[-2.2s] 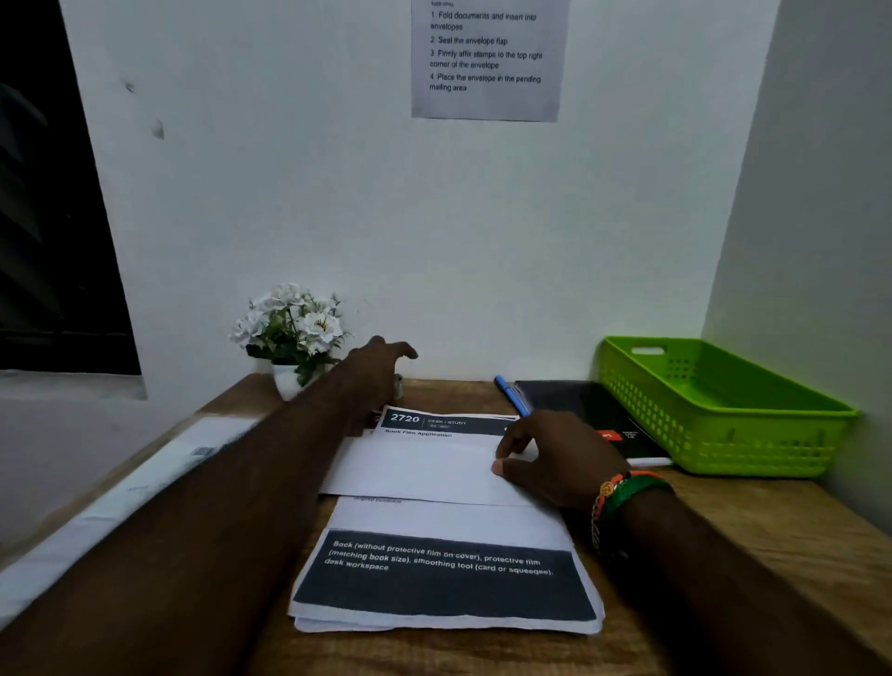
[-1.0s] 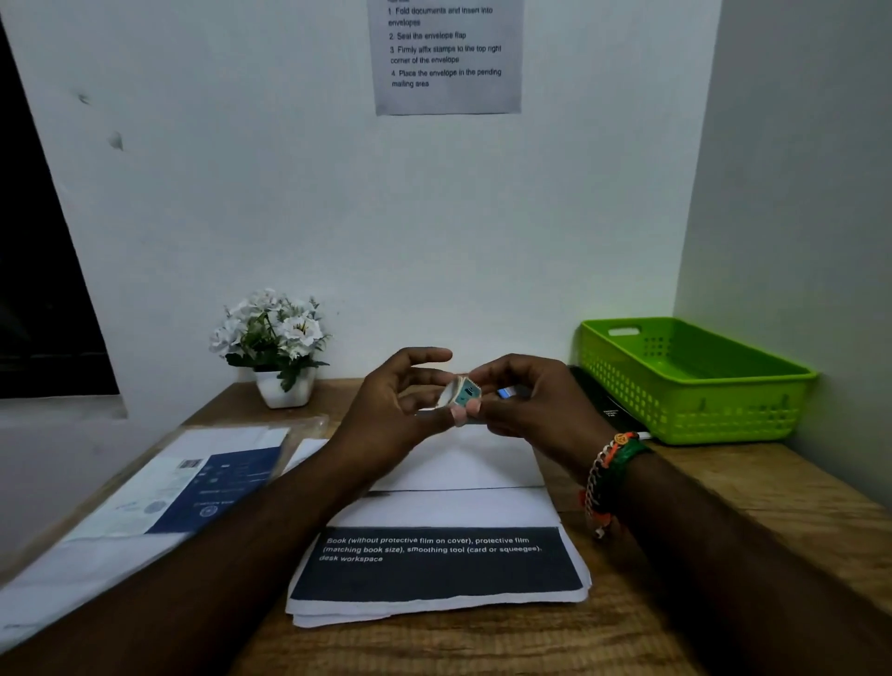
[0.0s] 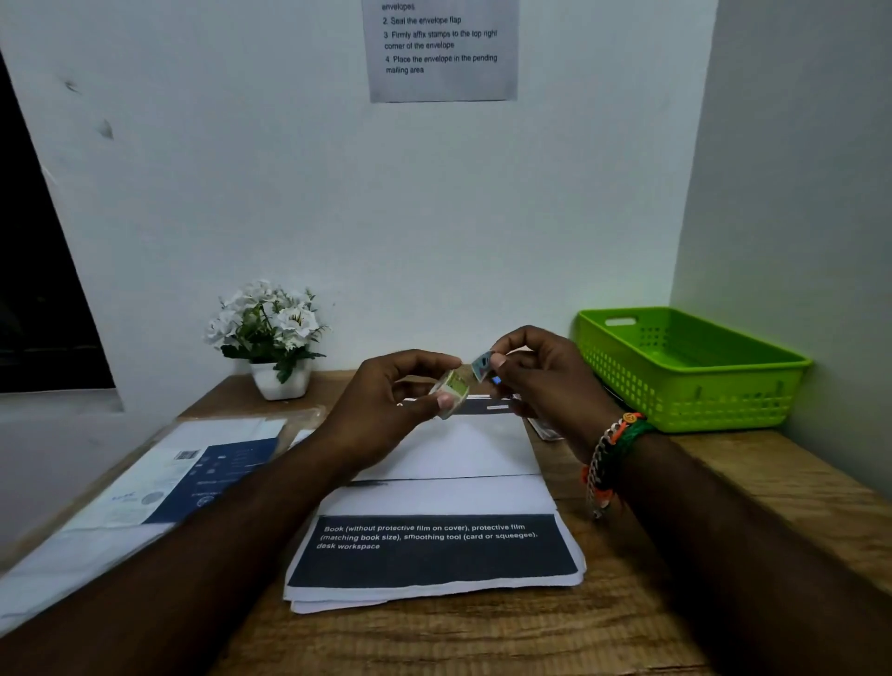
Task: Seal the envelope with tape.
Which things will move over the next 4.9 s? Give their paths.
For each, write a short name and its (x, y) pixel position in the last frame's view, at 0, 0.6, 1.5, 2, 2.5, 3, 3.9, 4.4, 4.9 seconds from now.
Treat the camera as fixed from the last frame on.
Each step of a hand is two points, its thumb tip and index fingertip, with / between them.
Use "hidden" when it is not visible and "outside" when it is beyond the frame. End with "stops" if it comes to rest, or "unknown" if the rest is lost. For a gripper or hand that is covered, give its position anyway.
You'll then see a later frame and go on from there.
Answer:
small roll of stamps: (450, 393) (415, 390) (375, 387) stops
teal postage stamp: (482, 365) (512, 412) (518, 425) (516, 429) (517, 424) (506, 442) stops
sealed white envelope: (429, 450) (429, 450) (422, 456) (426, 461) (438, 465) stops
left hand: (452, 400)/(456, 369) (384, 384)/(390, 367) (431, 444)/(417, 418) (494, 487)/(488, 435) (493, 500)/(481, 443) (491, 502)/(485, 451) (493, 498)/(507, 442) stops
right hand: (493, 359)/(495, 360) (519, 396)/(512, 405) (524, 406)/(517, 413) (515, 413)/(516, 418) (519, 413)/(517, 417) (503, 429)/(504, 432) (503, 437)/(504, 439) (500, 438)/(504, 438) (546, 387)/(533, 393)

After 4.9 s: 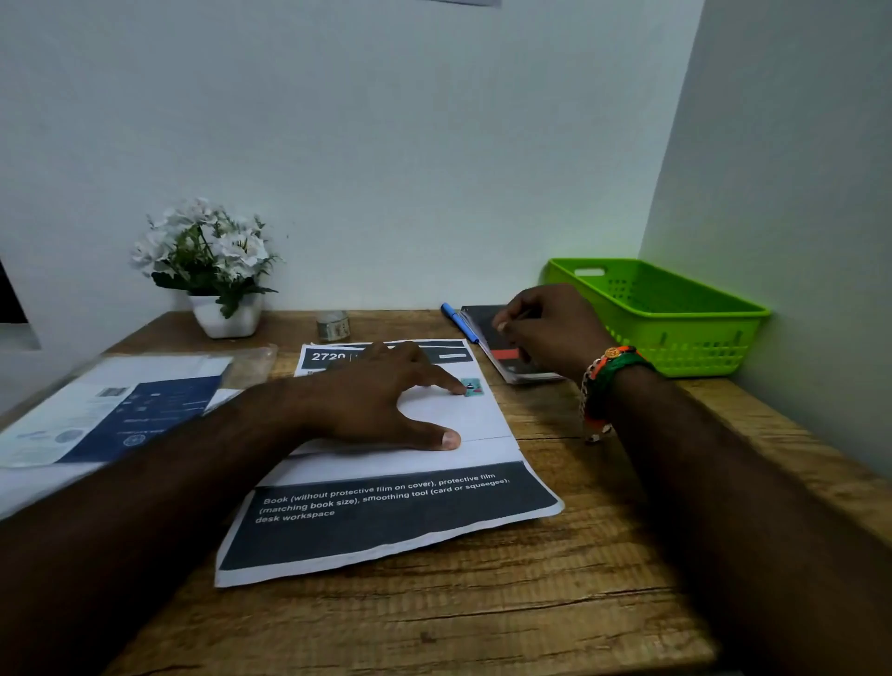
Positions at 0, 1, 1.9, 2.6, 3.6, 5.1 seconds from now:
teal postage stamp: (471, 386) (471, 386) (471, 386) (471, 386) (471, 386) (866, 291)
sealed white envelope: (399, 410) (399, 410) (399, 410) (399, 410) (399, 410) (717, 234)
left hand: (455, 435)/(469, 385) (458, 438)/(464, 391) (458, 441)/(454, 386) (459, 439)/(457, 384) (456, 440)/(452, 382) (547, 261)/(529, 241)
right hand: (513, 330)/(500, 335) (479, 386)/(468, 384) (486, 391)/(460, 387) (514, 378)/(489, 385) (502, 363)/(518, 397) (819, 320)/(833, 315)

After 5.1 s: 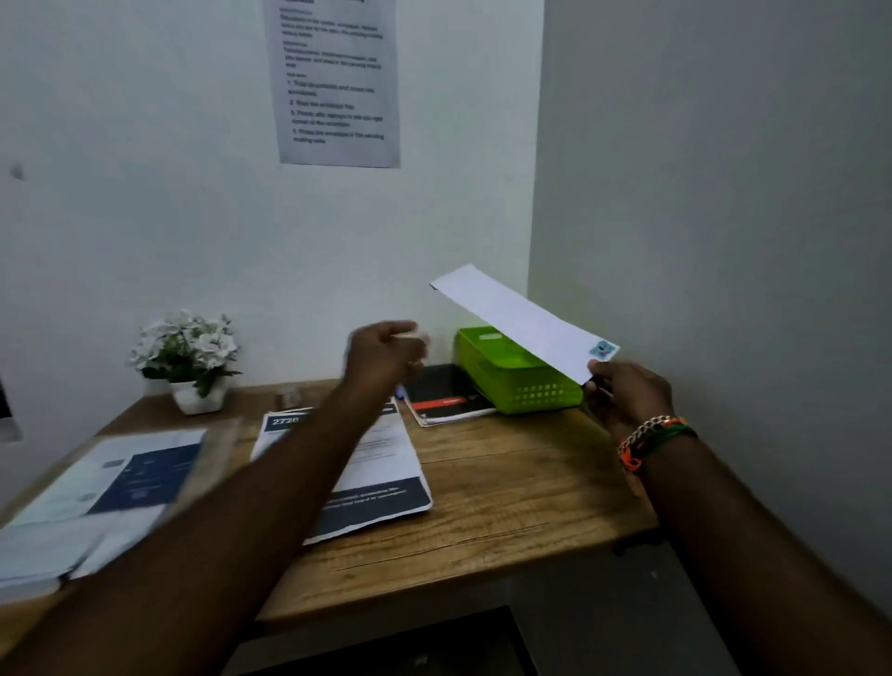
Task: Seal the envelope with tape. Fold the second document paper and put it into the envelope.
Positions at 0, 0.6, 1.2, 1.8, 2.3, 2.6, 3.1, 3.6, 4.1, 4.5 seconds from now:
sealed white envelope: (523, 322) (541, 363) stops
printed document sheet numbered 2720: (355, 463) (355, 463) (355, 463) (355, 463) (319, 459) (307, 461) (317, 467) stops
left hand: (426, 344)/(417, 331) (522, 413)/(514, 380) (372, 393)/(370, 379) (302, 444)/(302, 413) (298, 415)/(284, 359) (297, 370)/(299, 400) (319, 445)/(317, 428) (317, 446)/(315, 429) (345, 443)/(343, 431) (292, 427)/(261, 425)
right hand: (583, 369)/(590, 365) (554, 351)/(558, 377) (430, 385)/(451, 412) (378, 424)/(382, 400) (385, 423)/(374, 388) (390, 405)/(375, 400) (350, 439)/(341, 435) (386, 410)/(387, 415) (370, 434)/(367, 429) (370, 435)/(368, 430)

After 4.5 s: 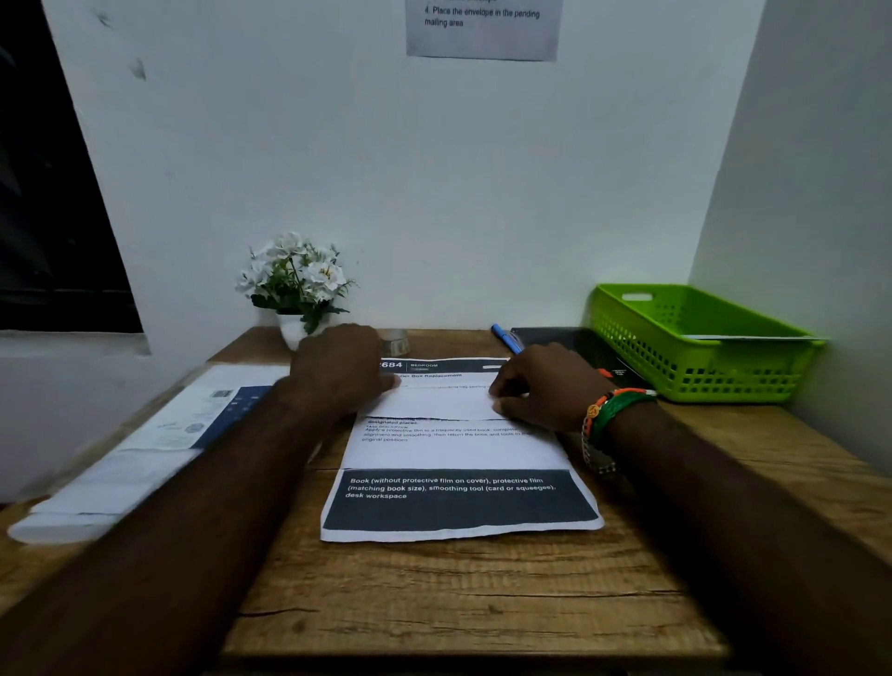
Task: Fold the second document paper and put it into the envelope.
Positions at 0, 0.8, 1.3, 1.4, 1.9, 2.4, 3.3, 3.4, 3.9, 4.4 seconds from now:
printed document sheet numbered 2720: (453, 443) (457, 434) (469, 426) (468, 423) (449, 413) (460, 422) stops
left hand: (403, 380)/(370, 373) (470, 343)/(456, 353) (398, 344)/(395, 352) (398, 342)/(394, 348) (390, 304)/(379, 341) (441, 402)/(435, 386) (438, 409)/(431, 390) (437, 406)/(432, 390) (461, 406)/(447, 391) (441, 395)/(393, 391)
right hand: (497, 403)/(492, 396) (474, 361)/(481, 367) (508, 351)/(512, 360) (516, 350)/(519, 356) (524, 359)/(520, 353) (515, 407)/(508, 388) (521, 375)/(518, 380) (502, 391)/(496, 385) (492, 403)/(487, 391) (493, 404)/(489, 393)

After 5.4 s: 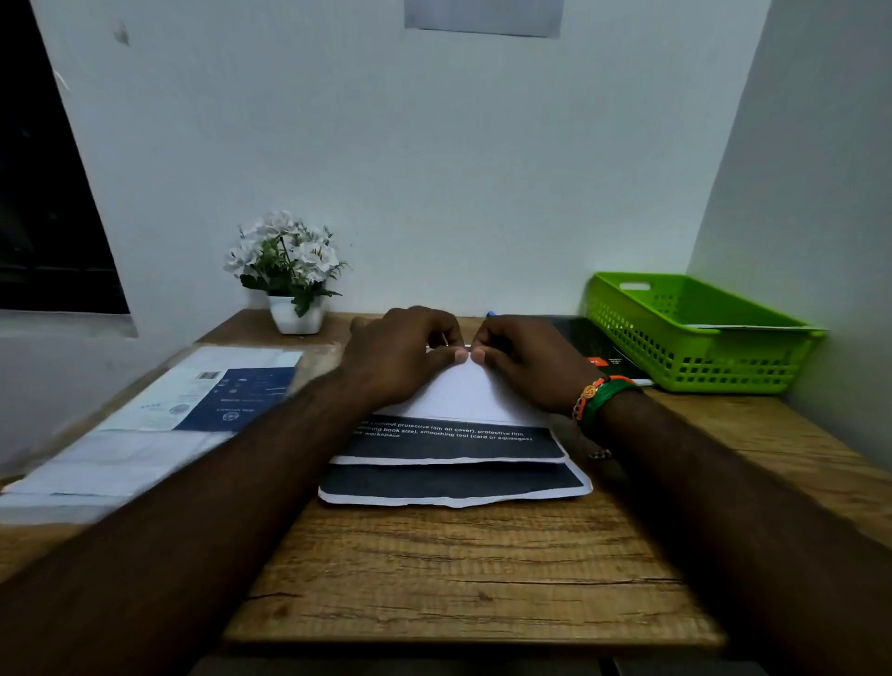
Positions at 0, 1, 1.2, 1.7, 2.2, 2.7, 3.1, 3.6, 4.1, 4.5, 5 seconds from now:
printed document sheet numbered 2720: (457, 401) (457, 389) (459, 384) (454, 377) (450, 387) (451, 391) (452, 391) (454, 393) (456, 391) (455, 385) (455, 373)
left hand: (470, 351)/(457, 351) (395, 338)/(390, 344) (396, 328)/(393, 333) (418, 315)/(405, 342) (426, 392)/(425, 378) (425, 392)/(422, 377) (419, 389)/(420, 378) (434, 386)/(428, 380) (455, 399)/(419, 373) (450, 402)/(422, 359) (440, 333)/(426, 340)
right hand: (475, 352)/(481, 356) (531, 347)/(543, 358) (535, 336)/(546, 349) (519, 361)/(530, 357) (474, 394)/(473, 361) (506, 373)/(518, 388) (498, 380)/(489, 379) (493, 385)/(487, 385) (494, 387)/(491, 385) (484, 366)/(488, 367) (493, 336)/(505, 348)

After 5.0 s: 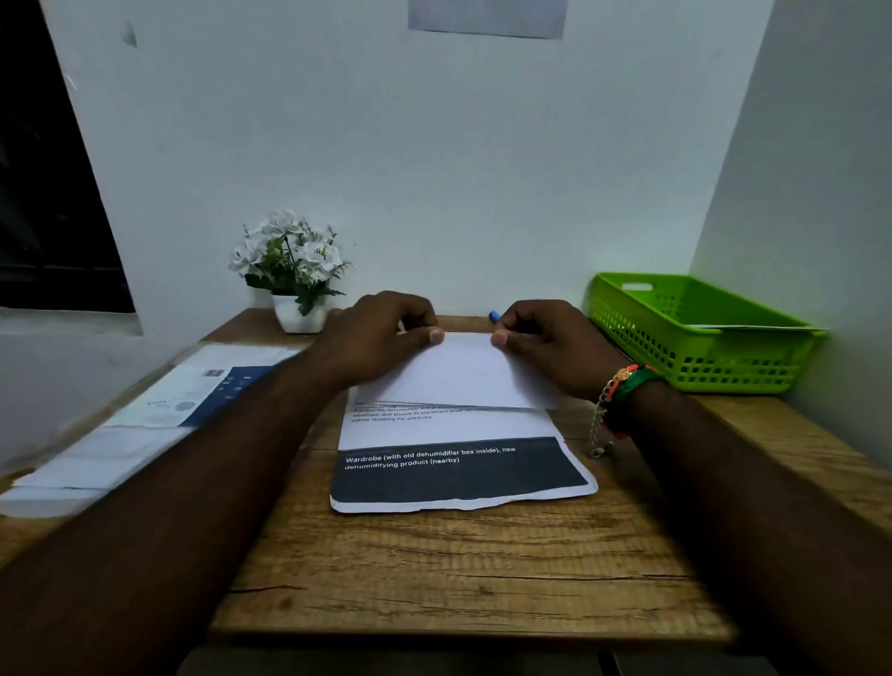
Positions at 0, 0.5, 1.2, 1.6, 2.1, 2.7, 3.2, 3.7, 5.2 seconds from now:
printed document sheet numbered 2720: (457, 371) (464, 365) (451, 393) (457, 394) (410, 410) stops
empty white envelope: (134, 428) (134, 428) (134, 428) (134, 428) (134, 428) (134, 428) (134, 428) (119, 440) (118, 444)
left hand: (443, 332)/(429, 339) (388, 325)/(387, 338) (394, 362)/(373, 373) (402, 386)/(392, 376) (232, 408)/(242, 406) (57, 508)/(118, 459) (81, 497)/(111, 454) (75, 460)/(92, 442) (97, 497)/(62, 476)
right hand: (495, 335)/(507, 347) (524, 336)/(530, 349) (519, 369)/(522, 369) (523, 390)/(520, 383) (494, 390)/(481, 384) (152, 506)/(130, 474) (154, 486)/(136, 469) (155, 428)/(149, 432) (152, 457)/(156, 445)

